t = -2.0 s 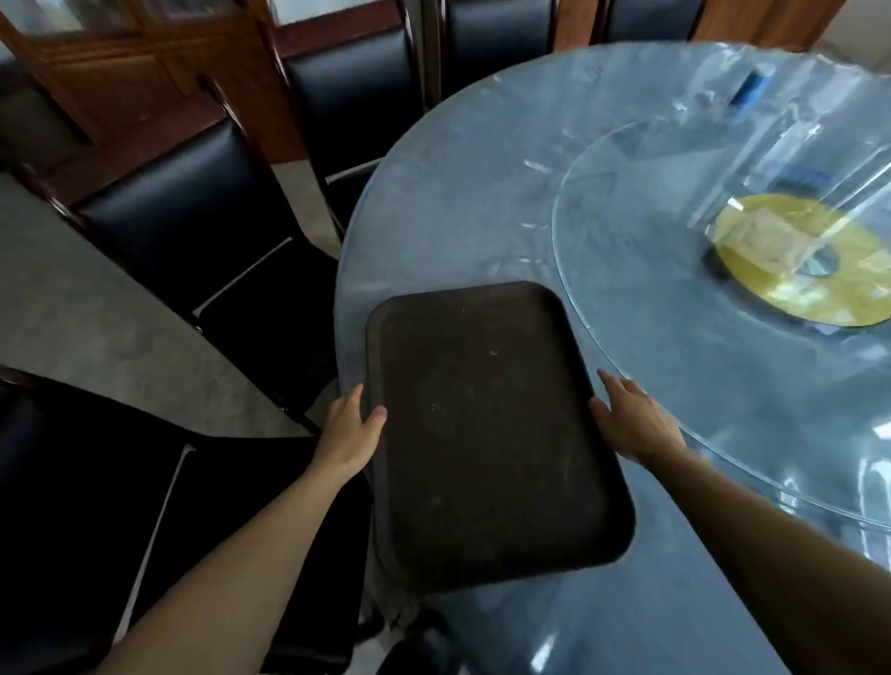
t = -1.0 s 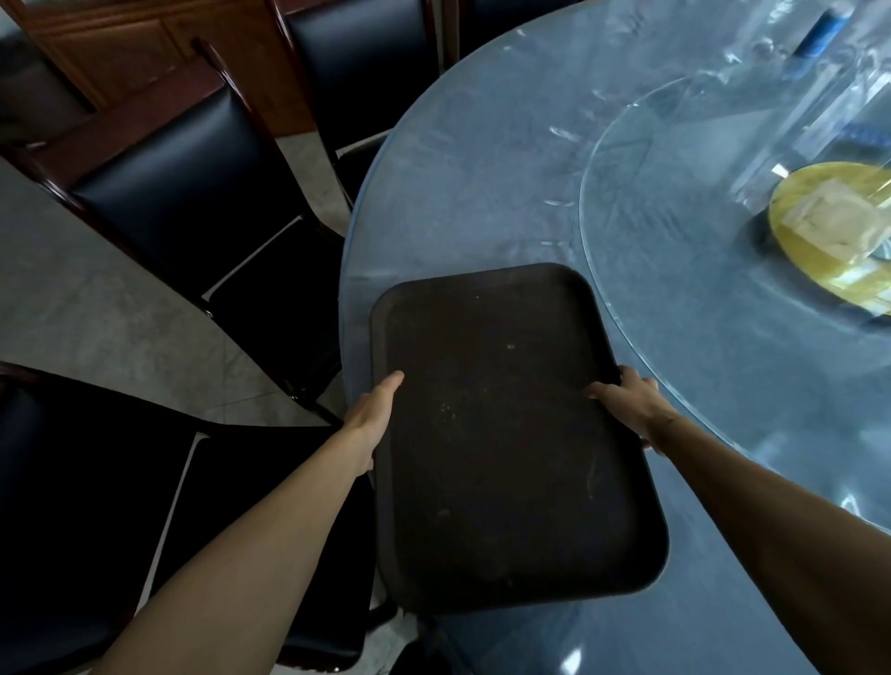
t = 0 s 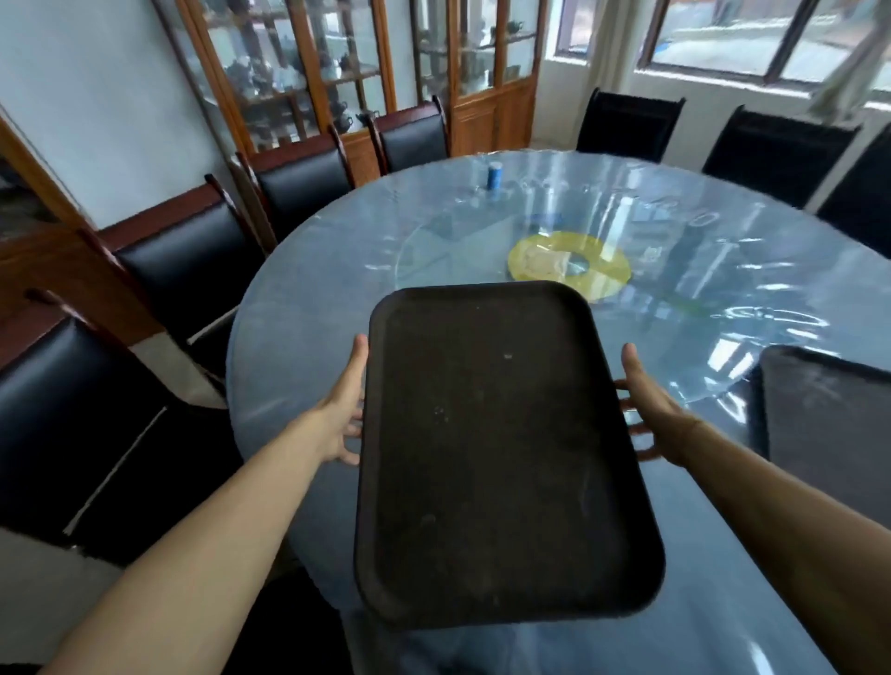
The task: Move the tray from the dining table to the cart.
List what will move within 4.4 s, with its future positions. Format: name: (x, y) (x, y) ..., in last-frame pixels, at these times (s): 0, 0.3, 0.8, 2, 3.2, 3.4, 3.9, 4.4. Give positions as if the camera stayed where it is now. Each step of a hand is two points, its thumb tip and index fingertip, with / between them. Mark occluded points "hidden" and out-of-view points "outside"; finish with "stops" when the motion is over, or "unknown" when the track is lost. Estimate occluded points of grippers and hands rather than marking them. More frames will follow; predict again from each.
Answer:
dark brown serving tray: (497, 438) (658, 492) outside hidden hidden hidden hidden hidden
left hand: (362, 330)/(388, 398) (540, 340)/(542, 413) outside unknown
right hand: (628, 344)/(597, 390) outside/(807, 472) unknown

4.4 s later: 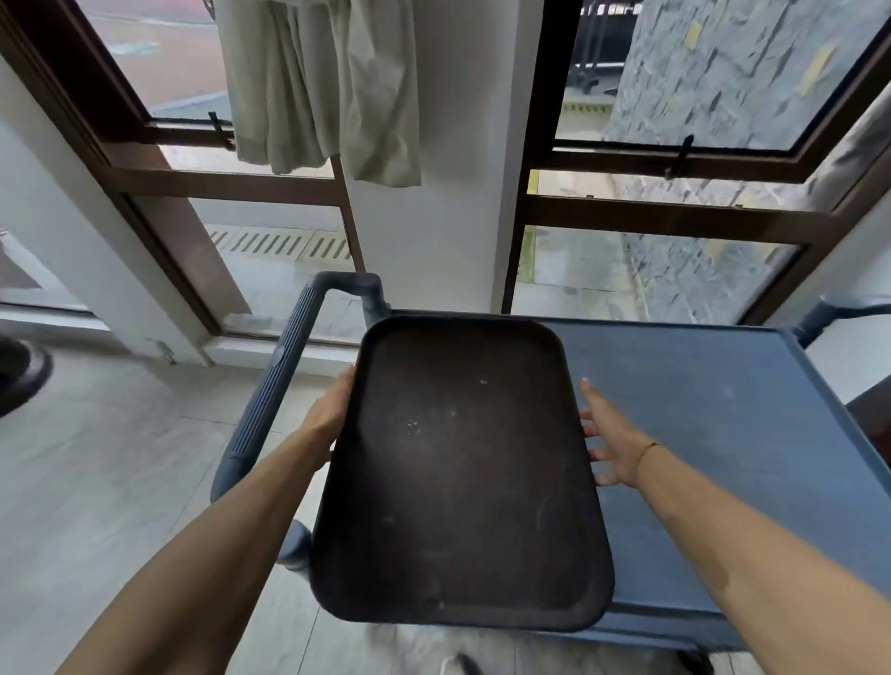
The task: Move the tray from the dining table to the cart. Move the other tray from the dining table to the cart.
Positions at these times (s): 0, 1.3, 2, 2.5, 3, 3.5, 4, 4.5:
dark brown serving tray: (462, 451) (473, 450) (472, 450) (499, 451) hidden hidden hidden hidden
left hand: (353, 362)/(367, 396) (377, 383)/(377, 408) (384, 368)/(377, 378) (709, 413)/(673, 374) outside unknown
right hand: (577, 377)/(555, 424) (570, 393)/(554, 427) (590, 394)/(587, 404) outside unknown

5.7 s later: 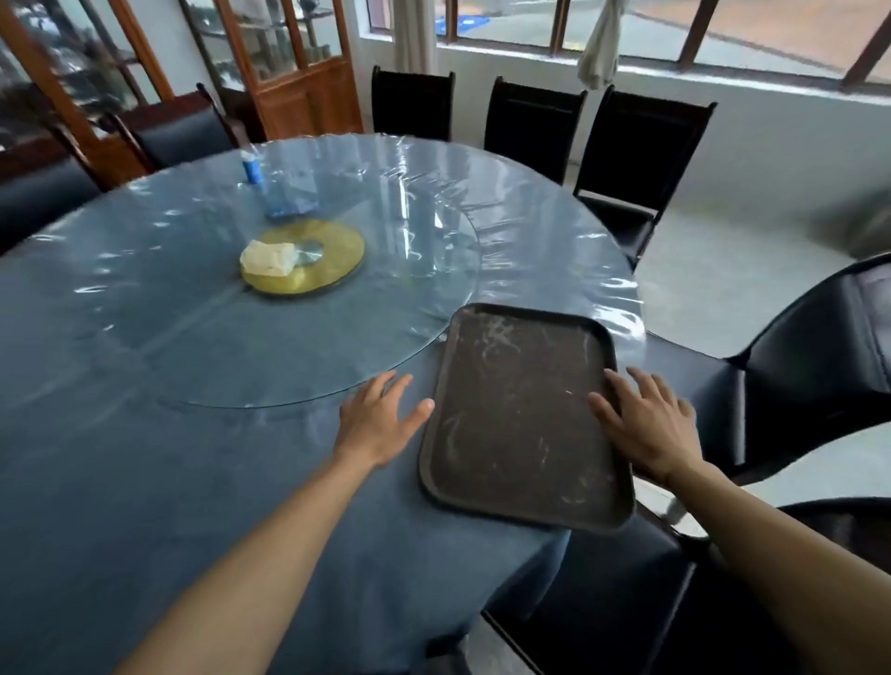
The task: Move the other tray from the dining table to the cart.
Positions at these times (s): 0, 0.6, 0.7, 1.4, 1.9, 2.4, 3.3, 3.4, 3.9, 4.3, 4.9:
scuffed dark brown serving tray: (529, 409) (529, 409) (529, 409) (529, 405) (539, 387) (637, 381) outside hidden hidden hidden hidden
left hand: (427, 399)/(407, 374) (447, 385)/(426, 366) (447, 385)/(425, 370) (456, 357)/(439, 380) (457, 322)/(438, 344) (562, 276)/(543, 307) outside outside unknown
right hand: (595, 395)/(610, 373) (614, 410)/(635, 404) (611, 414)/(633, 408) (603, 393)/(612, 398) (632, 353)/(628, 370) (804, 371)/(778, 393) unknown

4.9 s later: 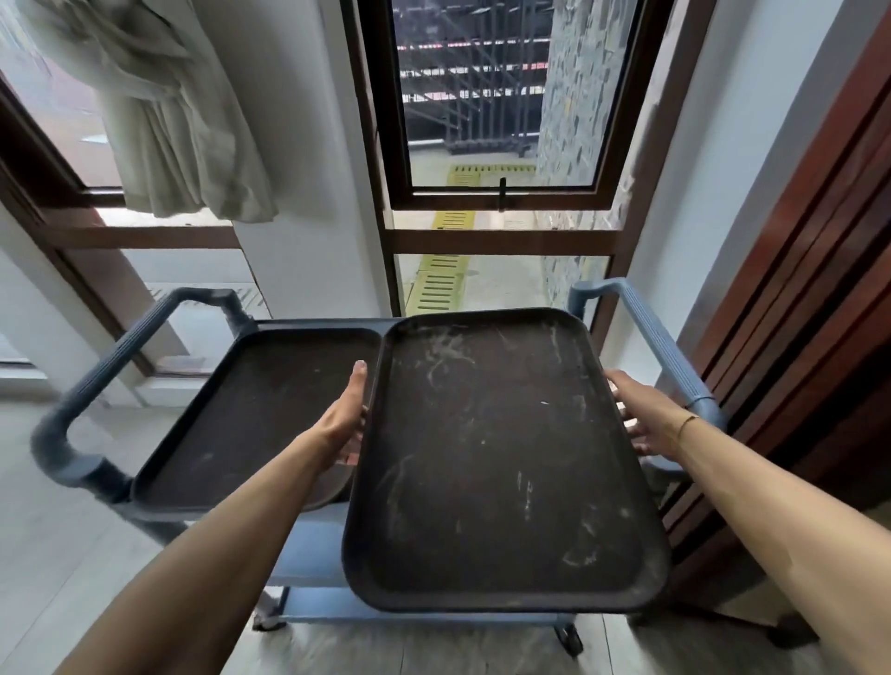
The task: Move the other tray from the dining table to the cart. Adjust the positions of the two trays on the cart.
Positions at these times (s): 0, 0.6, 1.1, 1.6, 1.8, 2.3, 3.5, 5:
dark brown serving tray: (276, 411) (276, 411) (276, 411) (276, 411) (276, 411) (276, 411) (276, 411) (278, 389)
scuffed dark brown serving tray: (497, 443) (503, 412) (498, 422) (499, 425) (499, 427) (498, 430) (503, 423) (503, 423)
left hand: (362, 359)/(387, 427) (399, 337)/(406, 398) (404, 349)/(415, 401) (406, 358)/(418, 400) (407, 362)/(419, 403) (409, 375)/(403, 406) (218, 422)/(226, 431) (190, 479)/(224, 467)
right hand: (600, 367)/(592, 410) (590, 340)/(585, 379) (581, 353)/(576, 399) (576, 363)/(568, 403) (574, 365)/(565, 400) (566, 373)/(581, 386) (302, 422)/(321, 408) (271, 476)/(268, 467)

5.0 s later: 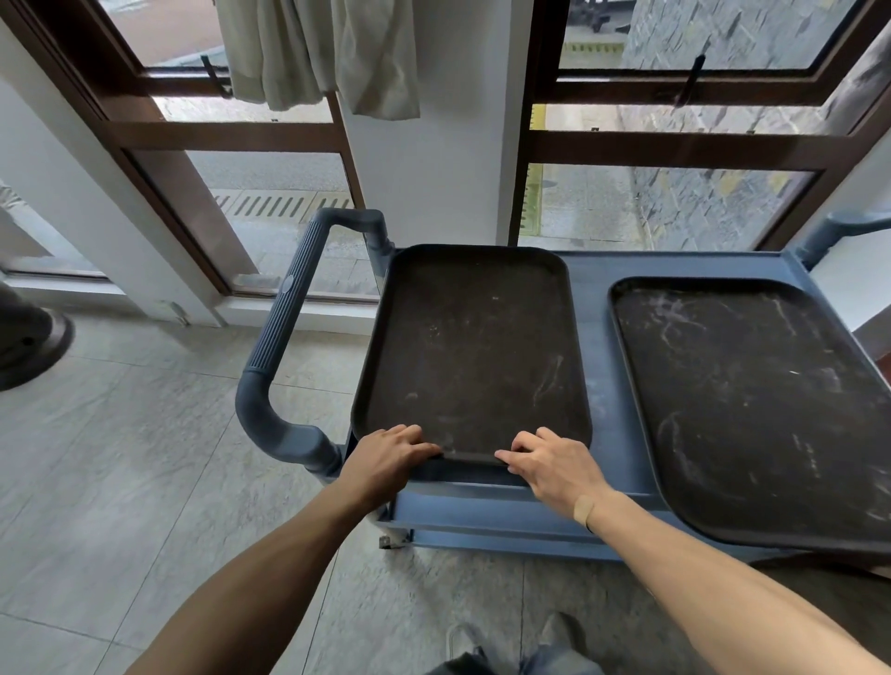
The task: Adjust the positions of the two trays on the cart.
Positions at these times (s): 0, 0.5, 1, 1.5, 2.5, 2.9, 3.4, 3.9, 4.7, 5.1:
scuffed dark brown serving tray: (745, 397) (745, 397) (745, 397) (745, 397) (757, 400) (761, 400) (749, 369) (754, 355) (767, 359) (779, 371)
left hand: (410, 455)/(443, 442) (440, 489)/(443, 449) (408, 479)/(438, 461) (453, 487)/(453, 456) (815, 549)/(774, 491) (771, 552)/(769, 505) (740, 496)/(751, 480) (741, 473)/(758, 466) (731, 502)/(729, 465) (721, 498)/(738, 481)
right hand: (510, 460)/(494, 444) (502, 491)/(499, 451) (513, 486)/(498, 467) (531, 484)/(524, 451) outside/(871, 507) outside/(872, 522) (862, 512)/(845, 496) (860, 491)/(846, 478) (885, 521)/(848, 474) outside/(867, 497)

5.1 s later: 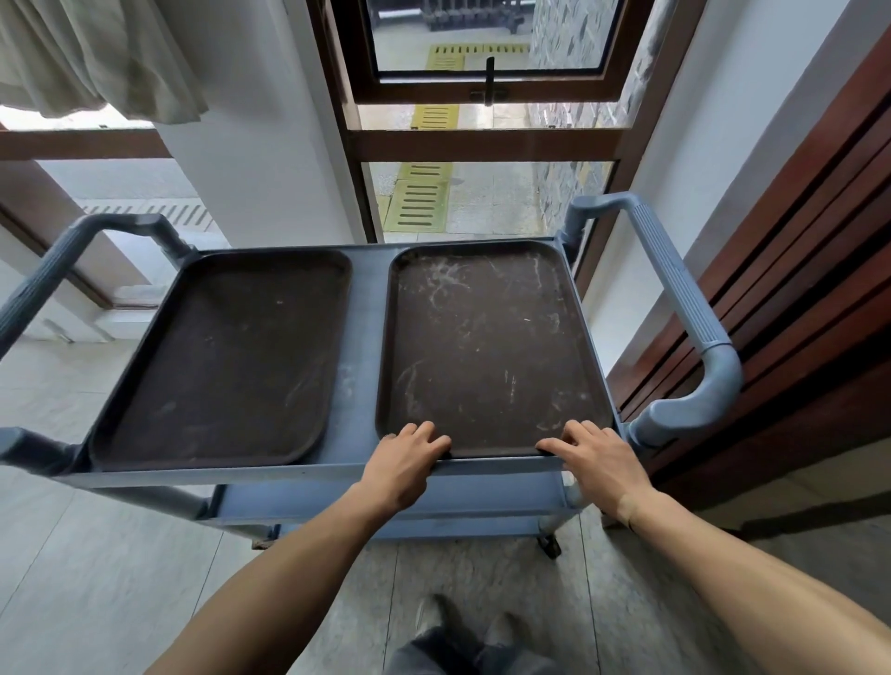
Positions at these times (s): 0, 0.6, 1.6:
left hand: (421, 460)/(442, 443) (431, 477)/(439, 442) (380, 492)/(380, 433)
right hand: (578, 468)/(545, 446) (549, 479)/(535, 447) (503, 485)/(500, 447)

